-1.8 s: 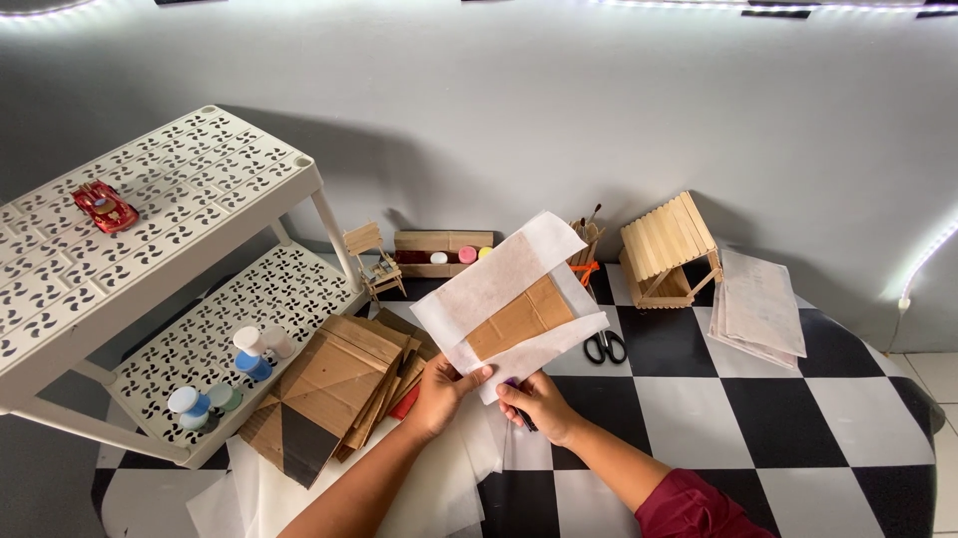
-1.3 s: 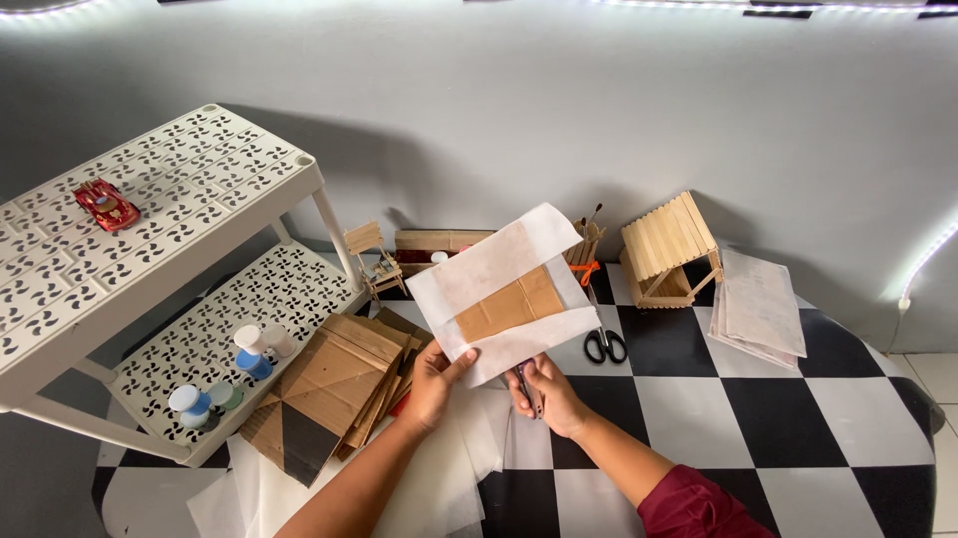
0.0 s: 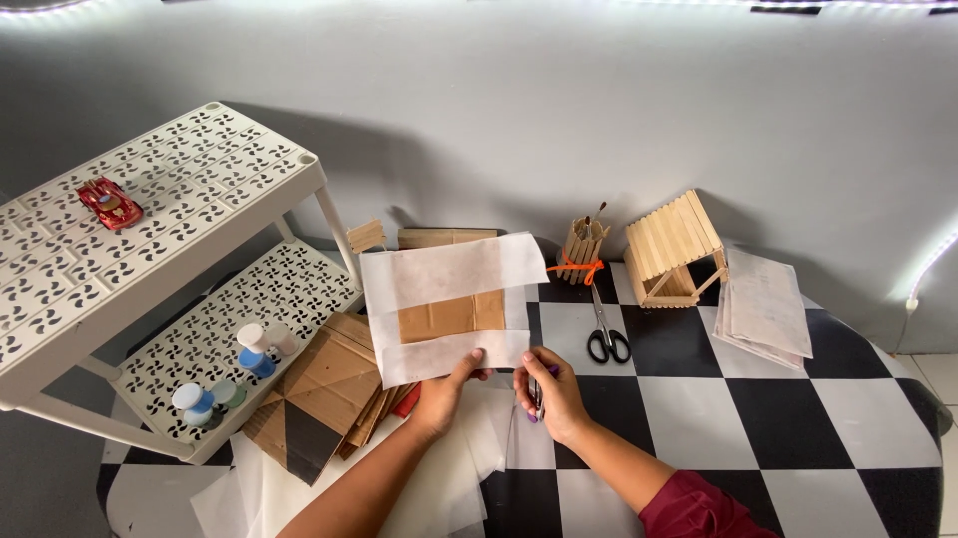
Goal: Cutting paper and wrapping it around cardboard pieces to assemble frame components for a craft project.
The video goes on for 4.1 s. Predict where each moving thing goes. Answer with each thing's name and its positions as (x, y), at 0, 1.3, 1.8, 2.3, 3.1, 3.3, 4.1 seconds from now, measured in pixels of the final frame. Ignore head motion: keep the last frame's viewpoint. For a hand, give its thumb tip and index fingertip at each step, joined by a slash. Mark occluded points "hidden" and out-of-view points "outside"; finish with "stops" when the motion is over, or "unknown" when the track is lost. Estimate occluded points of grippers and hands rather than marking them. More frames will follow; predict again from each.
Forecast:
cardboard piece wrapped in white paper: (451, 312) (448, 309) (470, 322) (473, 324) (517, 346) (525, 360) (530, 403)
small purple stapler: (536, 393) (511, 407) (516, 404) (520, 406) hidden hidden hidden
left hand: (477, 350)/(485, 366) (479, 349)/(468, 343) (500, 361)/(495, 388) (504, 361)/(500, 392) (479, 371)/(477, 327) (493, 383)/(490, 328) (488, 358)/(481, 354)
right hand: (523, 354)/(527, 375) (495, 390)/(491, 381) (505, 376)/(495, 382) (509, 371)/(504, 392) (563, 325)/(564, 315) (605, 294)/(575, 302) (557, 335)/(546, 321)

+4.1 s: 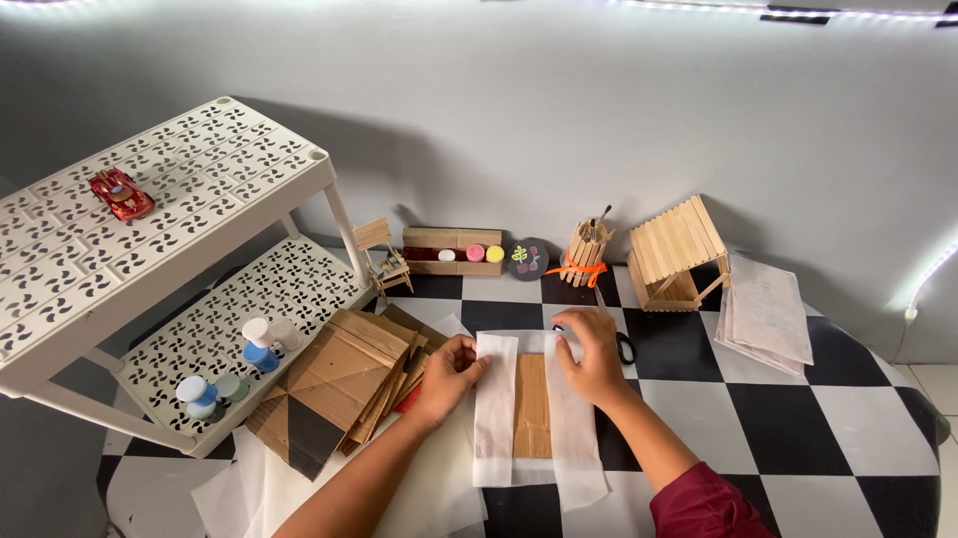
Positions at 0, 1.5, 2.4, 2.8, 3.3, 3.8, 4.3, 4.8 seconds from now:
cardboard piece wrapped in white paper: (533, 407) (538, 392) (525, 403) (521, 399) (507, 422) (504, 427) (504, 428) (500, 450)
left hand: (491, 360)/(484, 356) (481, 353)/(485, 345) (463, 346)/(483, 347) (474, 348)/(479, 334) (486, 358)/(479, 335) (490, 360)/(478, 338) (484, 359)/(483, 348) (498, 379)/(500, 362)
right hand: (562, 338)/(551, 324) (587, 317)/(586, 296) (571, 332)/(552, 340) (567, 345)/(559, 330) (556, 371)/(547, 367) (543, 387)/(533, 372) (549, 387)/(540, 380) (550, 358)/(561, 330)

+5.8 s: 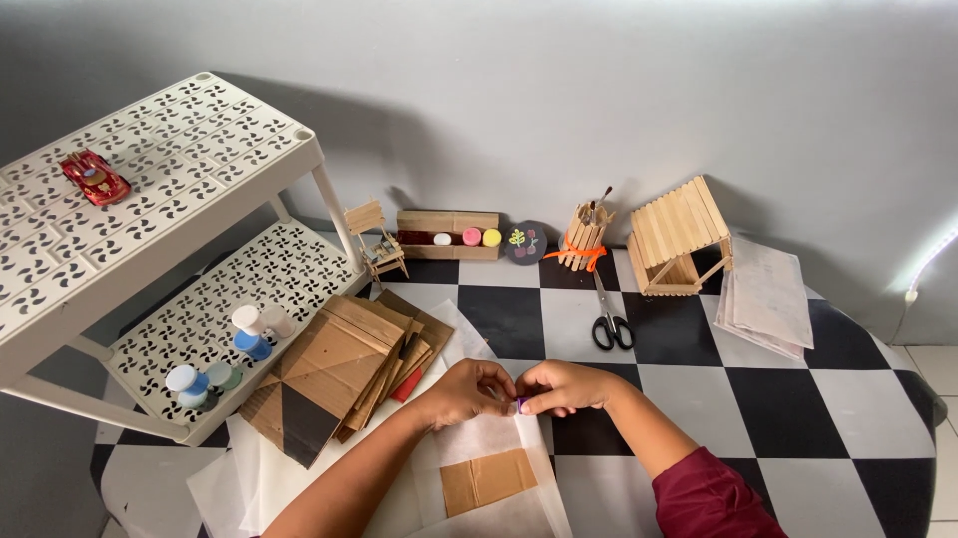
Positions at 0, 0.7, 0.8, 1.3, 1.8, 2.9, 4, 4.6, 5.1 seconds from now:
cardboard piece wrapped in white paper: (488, 480) (477, 480) (474, 478) (493, 296) (493, 301) (494, 285) (508, 280) (510, 284) (508, 289)
small purple stapler: (522, 402) (517, 402) (514, 401) (572, 337) (553, 359) (557, 365) (568, 354) (574, 353) (542, 380)
left hand: (518, 417)/(517, 395) (520, 421)/(513, 381) (517, 419)/(511, 367) (380, 303)/(405, 292) (501, 388)/(501, 345) (477, 331)/(467, 327) (465, 331)/(453, 324) (482, 340)/(474, 333) (492, 351)/(485, 346)
right hand: (520, 412)/(519, 410) (514, 423)/(511, 413) (512, 418)/(510, 411) (566, 306)/(560, 305) (560, 324)/(555, 332) (536, 334)/(537, 329) (555, 319)/(558, 322) (574, 309)/(572, 316) (518, 352)/(517, 355)

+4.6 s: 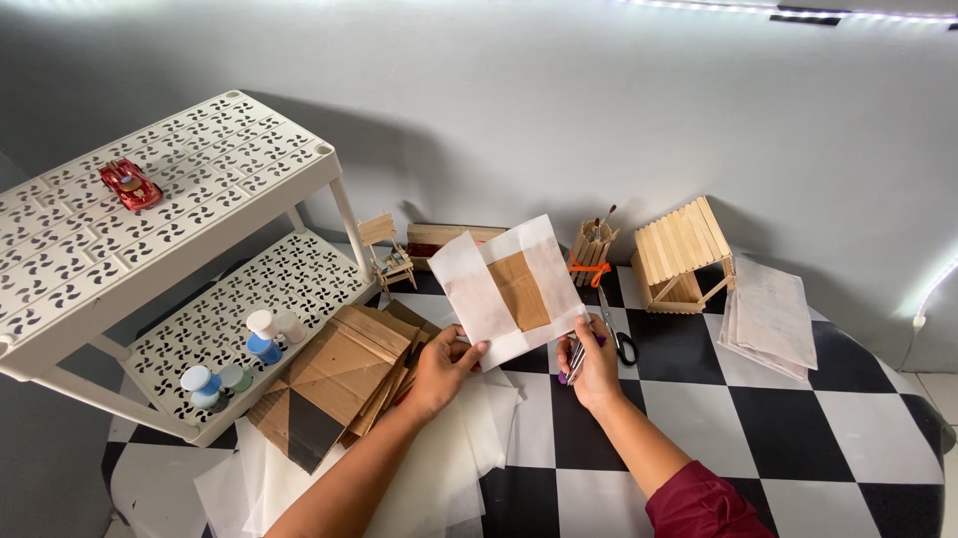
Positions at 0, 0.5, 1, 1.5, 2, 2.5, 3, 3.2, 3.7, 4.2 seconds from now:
cardboard piece wrapped in white paper: (515, 291) (513, 296) (498, 284) (530, 304) (526, 310) (506, 295) (514, 297) (506, 304) (483, 337) (512, 374)
small purple stapler: (576, 360) (544, 386) (526, 390) (530, 396) (529, 397) (547, 379) (555, 374) (549, 364) (562, 336) hidden
left hand: (486, 345)/(478, 339) (496, 356)/(489, 351) (489, 351)/(476, 346) (510, 369)/(496, 360) (501, 359)/(495, 359) (498, 354)/(481, 329) (457, 330)/(448, 322) (446, 325)/(439, 321) (425, 319)/(426, 312) (469, 331)/(466, 325)
right hand: (578, 318)/(575, 324) (521, 359)/(520, 362) (508, 380)/(511, 334) (501, 375)/(506, 373) (503, 379)/(508, 382) (525, 357)/(526, 358) (530, 360)/(533, 360) (543, 350)/(540, 365) (561, 341)/(561, 314) (572, 324)/(555, 312)

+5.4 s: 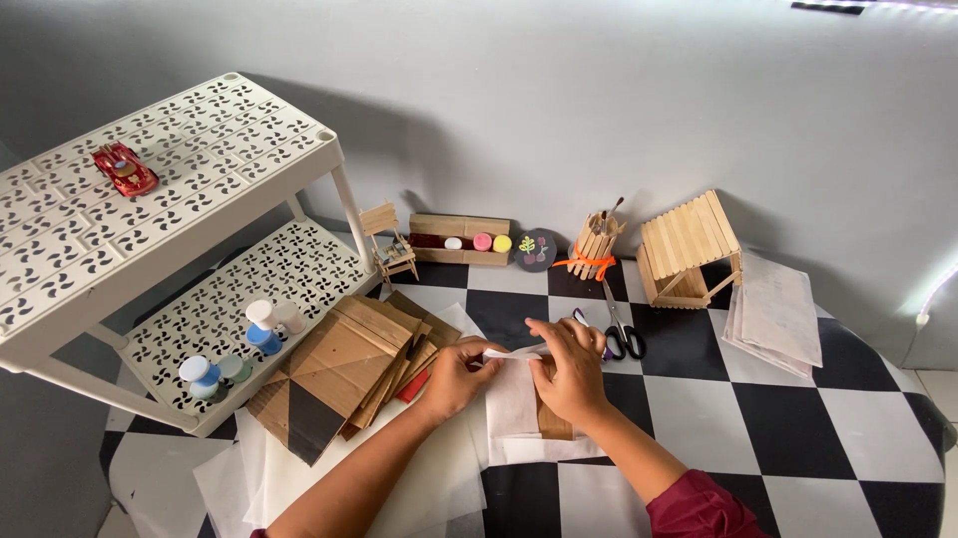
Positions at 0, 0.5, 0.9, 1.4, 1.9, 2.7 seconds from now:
cardboard piece wrapped in white paper: (542, 403) (529, 376) (531, 380) (536, 385) (538, 382) (553, 400)
left hand: (503, 360)/(508, 351) (479, 342)/(486, 331) (483, 341)/(489, 334) (480, 347)/(496, 339) (490, 352)/(503, 346) (503, 422)/(516, 403)
right hand: (535, 359)/(527, 325) (571, 334)/(575, 294) (559, 338)/(554, 328) (564, 345)/(555, 340) (580, 327)/(558, 334) (564, 344)/(558, 312)

